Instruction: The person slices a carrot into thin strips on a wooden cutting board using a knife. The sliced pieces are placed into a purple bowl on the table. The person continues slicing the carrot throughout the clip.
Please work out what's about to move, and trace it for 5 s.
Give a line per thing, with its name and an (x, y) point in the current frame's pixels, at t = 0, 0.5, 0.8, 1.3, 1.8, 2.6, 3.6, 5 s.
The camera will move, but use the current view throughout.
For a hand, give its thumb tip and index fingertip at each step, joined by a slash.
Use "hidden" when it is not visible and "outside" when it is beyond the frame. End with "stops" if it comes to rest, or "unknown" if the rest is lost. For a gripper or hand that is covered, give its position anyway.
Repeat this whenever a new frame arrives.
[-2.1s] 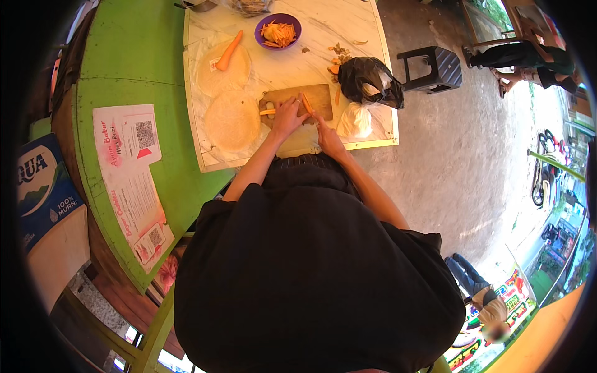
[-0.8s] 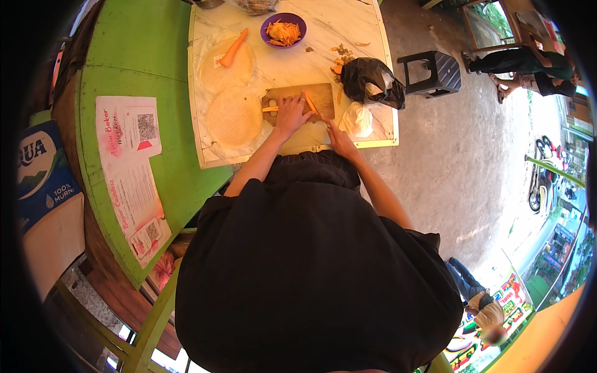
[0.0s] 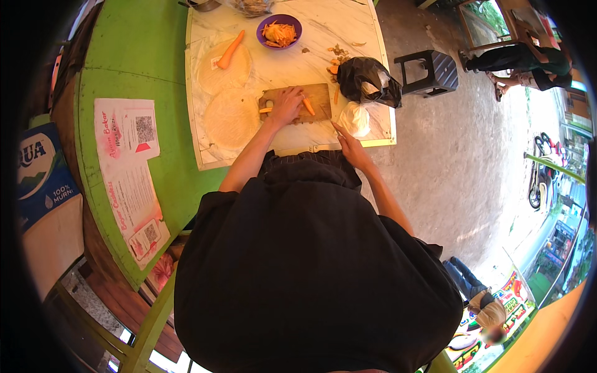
kitchen knife: (335, 126) (320, 109) (315, 110) (313, 112) (312, 111) (311, 108) (327, 108) (316, 110)
right hand: (340, 138)/(334, 123) (328, 126)/(324, 111) (320, 126)/(317, 111) (320, 128)/(316, 114) (319, 129)/(316, 113) (322, 129)/(318, 116) (329, 121)/(327, 105) (327, 129)/(323, 114)

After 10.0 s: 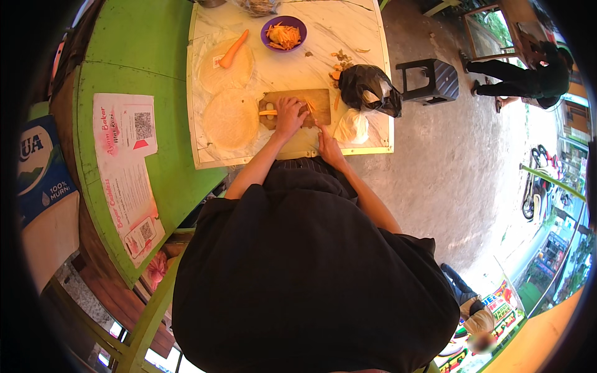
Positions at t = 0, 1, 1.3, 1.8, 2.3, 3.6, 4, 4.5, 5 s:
right hand: (318, 135)/(317, 121) (320, 134)/(319, 119) (320, 134)/(319, 119) (321, 135)/(320, 122) (322, 134)/(319, 120) (322, 135)/(320, 119) (334, 144)/(329, 129) (330, 133)/(328, 119) (323, 132)/(322, 117)

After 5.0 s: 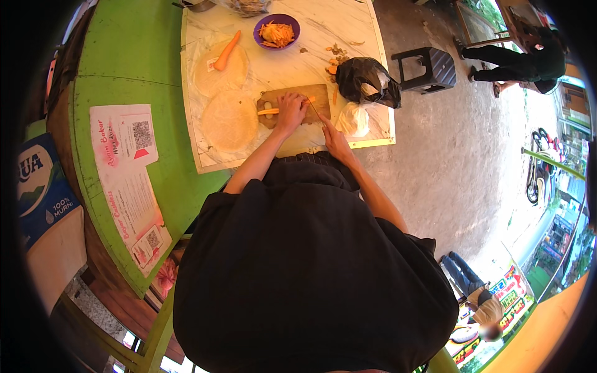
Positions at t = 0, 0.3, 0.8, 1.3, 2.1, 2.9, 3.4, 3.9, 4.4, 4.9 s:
kitchen knife: (316, 111) (315, 110) (314, 111) (314, 110) (316, 112) (333, 109) (334, 106) (337, 103) (337, 108) (331, 107)
left hand: (307, 103)/(306, 100) (307, 103)/(306, 100) (306, 103)/(305, 101) (306, 103)/(305, 102) (306, 103)/(305, 101) (310, 86)/(310, 83) (311, 79)/(311, 77) (310, 87)/(310, 84) (311, 88)/(314, 83) (312, 95)/(316, 86)
right hand: (324, 128)/(321, 113) (323, 129)/(320, 114) (321, 130)/(319, 117) (321, 131)/(319, 116) (325, 130)/(323, 114) (339, 130)/(338, 115) (340, 129)/(340, 114) (341, 125)/(340, 111) (341, 127)/(341, 113) (337, 125)/(335, 111)

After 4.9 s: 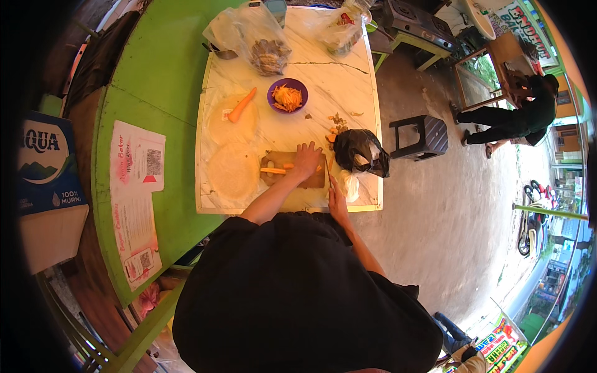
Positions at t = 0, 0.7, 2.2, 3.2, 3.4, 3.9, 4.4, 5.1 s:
kitchen knife: (328, 173) (338, 170) (317, 182) (324, 163) (318, 171) (318, 170) (314, 181) (317, 174)
long carrot slice: (272, 171) (272, 171) (289, 168) (294, 167) stops
left hand: (313, 159)/(317, 151) (311, 156)/(310, 152) (291, 170)/(291, 164) (294, 172)/(288, 162) (294, 169)/(292, 163) (299, 167)/(296, 159) (298, 167)/(294, 163) (299, 165)/(292, 167)
right hand: (332, 189)/(332, 177) (343, 189)/(343, 176) (317, 197)/(319, 184) (324, 178)/(329, 176) (322, 179)/(322, 183) (323, 177)/(323, 184) (318, 184)/(317, 191) (321, 180)/(320, 187)

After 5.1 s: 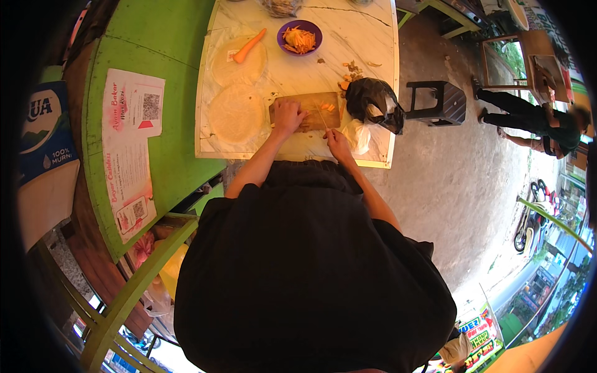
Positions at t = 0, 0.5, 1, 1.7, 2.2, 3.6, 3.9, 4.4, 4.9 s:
long carrot slice: (302, 110) (304, 111) (305, 112) (303, 112) (304, 112) (310, 112) (312, 112) (314, 108) (315, 107)
left hand: (305, 111)/(298, 112) (306, 113)/(301, 110) (303, 111)/(300, 109) (302, 110)/(299, 109) (302, 111)/(299, 109) (310, 112)/(307, 109) (310, 110)/(310, 106) (310, 109)/(310, 108) (307, 111)/(307, 111)
right hand: (327, 128)/(325, 136) (327, 129)/(326, 136) (323, 133)/(322, 145) (321, 135)/(321, 146) (319, 144)/(322, 140) (331, 135)/(331, 145) (331, 131)/(331, 140) (328, 132)/(329, 139) (324, 141)/(327, 138)

